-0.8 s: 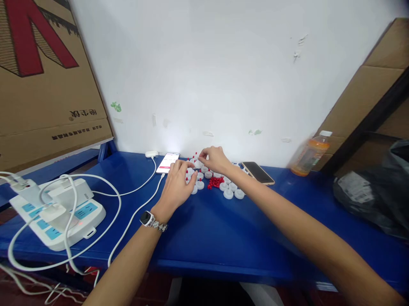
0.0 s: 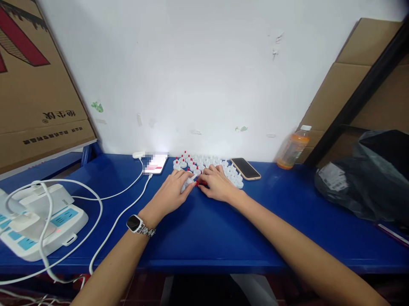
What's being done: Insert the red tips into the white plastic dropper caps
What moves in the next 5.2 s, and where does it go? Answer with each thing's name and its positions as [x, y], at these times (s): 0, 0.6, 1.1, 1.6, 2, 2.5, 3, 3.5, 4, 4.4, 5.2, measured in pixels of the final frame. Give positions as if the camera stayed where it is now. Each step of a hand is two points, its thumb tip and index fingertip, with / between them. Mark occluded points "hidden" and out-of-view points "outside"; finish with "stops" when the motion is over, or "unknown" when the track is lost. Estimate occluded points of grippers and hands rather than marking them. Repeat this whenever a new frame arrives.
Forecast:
white dropper cap: [190, 181] [194, 180] [195, 178] [194, 178] [196, 162] [182, 164] hidden hidden hidden hidden hidden
white dropper cap: hidden hidden hidden hidden hidden hidden hidden [186, 176] [189, 178] [195, 179] [194, 180]
small red tip: [198, 182] [200, 169] [199, 170] [196, 172] [197, 155] [183, 158] hidden hidden hidden hidden hidden
left hand: [195, 184]/[195, 179] [199, 184]/[199, 180] [198, 182]/[199, 179] [199, 182]/[200, 177] [180, 167]/[179, 158] [169, 167]/[171, 167] [169, 168]/[171, 169] [189, 179]/[189, 171] [193, 182]/[195, 176] [199, 184]/[198, 183] [197, 183]/[195, 186]
right hand: [199, 186]/[202, 184] [202, 167]/[206, 170] [199, 170]/[204, 173] [196, 172]/[200, 176] [197, 155]/[199, 154] [188, 165]/[185, 165] [177, 168]/[179, 165] [193, 168]/[192, 170] [196, 183]/[198, 184] [199, 170]/[202, 174] [199, 169]/[202, 175]

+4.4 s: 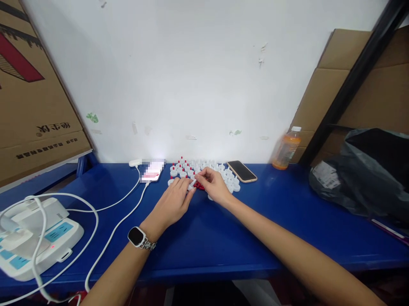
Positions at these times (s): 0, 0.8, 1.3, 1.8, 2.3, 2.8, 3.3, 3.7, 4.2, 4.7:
white dropper cap: [192, 185] [190, 186] [191, 186] [178, 164] [172, 171] [173, 171] hidden hidden hidden hidden
white dropper cap: hidden hidden hidden hidden hidden hidden [208, 188] [198, 178] [179, 183] [178, 183]
small red tip: [195, 177] [195, 178] [193, 178] [180, 159] [174, 167] [174, 168] hidden hidden hidden hidden
left hand: [195, 190]/[195, 188] [193, 189]/[191, 192] [195, 191]/[193, 191] [170, 177]/[171, 175] [169, 178]/[170, 180] [173, 178]/[174, 181] [193, 186]/[195, 184] [201, 181]/[201, 181] [184, 185]/[183, 183] [184, 184]/[183, 181]
right hand: [195, 175]/[198, 179] [195, 175]/[198, 181] [195, 181]/[196, 188] [184, 159]/[184, 161] [178, 172]/[177, 175] [175, 170]/[178, 172] [209, 184]/[209, 185] [205, 178]/[202, 178] [186, 195]/[189, 193] [190, 196]/[193, 192]

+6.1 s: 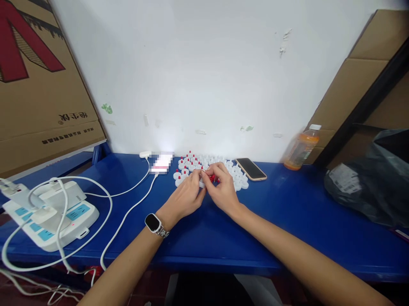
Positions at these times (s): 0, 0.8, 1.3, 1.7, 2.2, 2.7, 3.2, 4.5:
white dropper cap: [202, 183] [209, 189] [200, 177] [189, 184] hidden hidden hidden hidden
white dropper cap: hidden hidden [220, 189] [219, 189] [219, 189] [199, 185] [199, 184] [224, 193]
small red tip: [202, 172] [211, 182] [201, 170] [189, 177] hidden hidden hidden hidden
small red tip: hidden hidden hidden hidden hidden [209, 176] [207, 176] [224, 185]
left hand: [205, 186]/[206, 177] [200, 181]/[203, 179] [187, 177]/[182, 177] [184, 183]/[183, 183] [196, 180]/[194, 177] [203, 188]/[201, 192] [204, 187]/[201, 190] [225, 197]/[225, 192]
right hand: [205, 173]/[207, 180] [213, 186]/[214, 187] [205, 172]/[202, 173] [190, 181]/[189, 181] [220, 186]/[219, 187] [212, 180]/[210, 179] [208, 176]/[209, 177] [229, 184]/[229, 184]

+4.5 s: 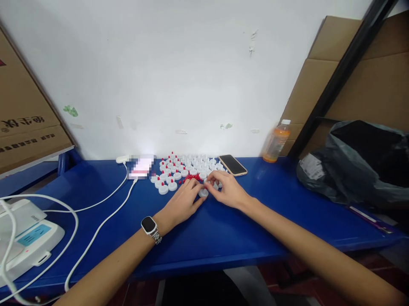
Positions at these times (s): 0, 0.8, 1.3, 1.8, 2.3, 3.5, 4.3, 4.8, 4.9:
white dropper cap: hidden [181, 178] [177, 182] [182, 186] [184, 188] [211, 190] stops
white dropper cap: hidden hidden hidden hidden hidden [211, 174] [189, 187] stops
left hand: [207, 197]/[207, 192] [190, 178]/[189, 179] [187, 185]/[188, 185] [192, 189]/[194, 185] [194, 189]/[196, 186] [198, 187]/[200, 187] [194, 192]/[194, 188] [195, 190]/[192, 192] [195, 190]/[193, 194]
right hand: [210, 183]/[209, 184] [197, 176]/[197, 176] [192, 180]/[194, 182] [188, 177]/[191, 177] [191, 177]/[196, 185] [207, 176]/[210, 175] [202, 179]/[204, 180] [195, 175]/[198, 181] [195, 178]/[197, 184]

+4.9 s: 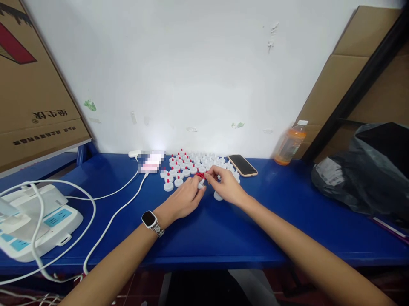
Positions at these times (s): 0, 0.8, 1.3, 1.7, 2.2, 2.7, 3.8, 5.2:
white dropper cap: [201, 185] [210, 181] [216, 183] stops
white dropper cap: hidden hidden [212, 172] [198, 178] [198, 183] [199, 181] [200, 183] [203, 183]
small red tip: [204, 175] [211, 175] [217, 178] stops
left hand: [205, 188]/[202, 191] [207, 192]/[206, 181] [204, 187]/[203, 188] [205, 183]/[203, 172] [203, 186]/[203, 183] [205, 184]/[202, 184] [204, 186]/[204, 184] [209, 187]/[210, 183]
right hand: [205, 175]/[207, 181] [212, 177]/[212, 180] [213, 169]/[214, 170] [203, 168]/[203, 175] [208, 173]/[209, 175] [203, 169]/[201, 172] [203, 174]/[202, 173] [206, 176]/[209, 180]

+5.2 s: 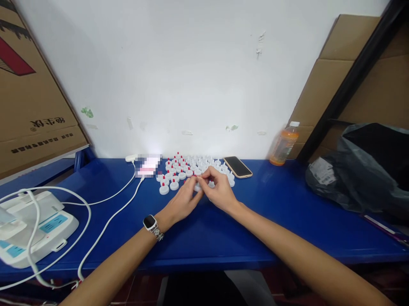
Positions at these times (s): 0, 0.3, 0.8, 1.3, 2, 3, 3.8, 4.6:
white dropper cap: [197, 186] [196, 185] [196, 187] [202, 189] [211, 190] stops
white dropper cap: hidden hidden hidden hidden [205, 168] [193, 184] [194, 182] hidden
small red tip: [197, 178] [197, 177] [200, 180] [203, 184] [213, 185] stops
left hand: [203, 189]/[204, 186] [202, 188]/[202, 185] [198, 189]/[199, 188] [201, 193]/[202, 190] [197, 186]/[198, 184] [197, 187]/[195, 185] [198, 185]/[196, 185] [195, 183]/[194, 178]
right hand: [200, 179]/[203, 183] [199, 178]/[202, 181] [199, 182]/[198, 184] [204, 185]/[203, 188] [206, 164]/[205, 166] [199, 171]/[198, 171] [197, 175]/[199, 181] [211, 163]/[210, 167]

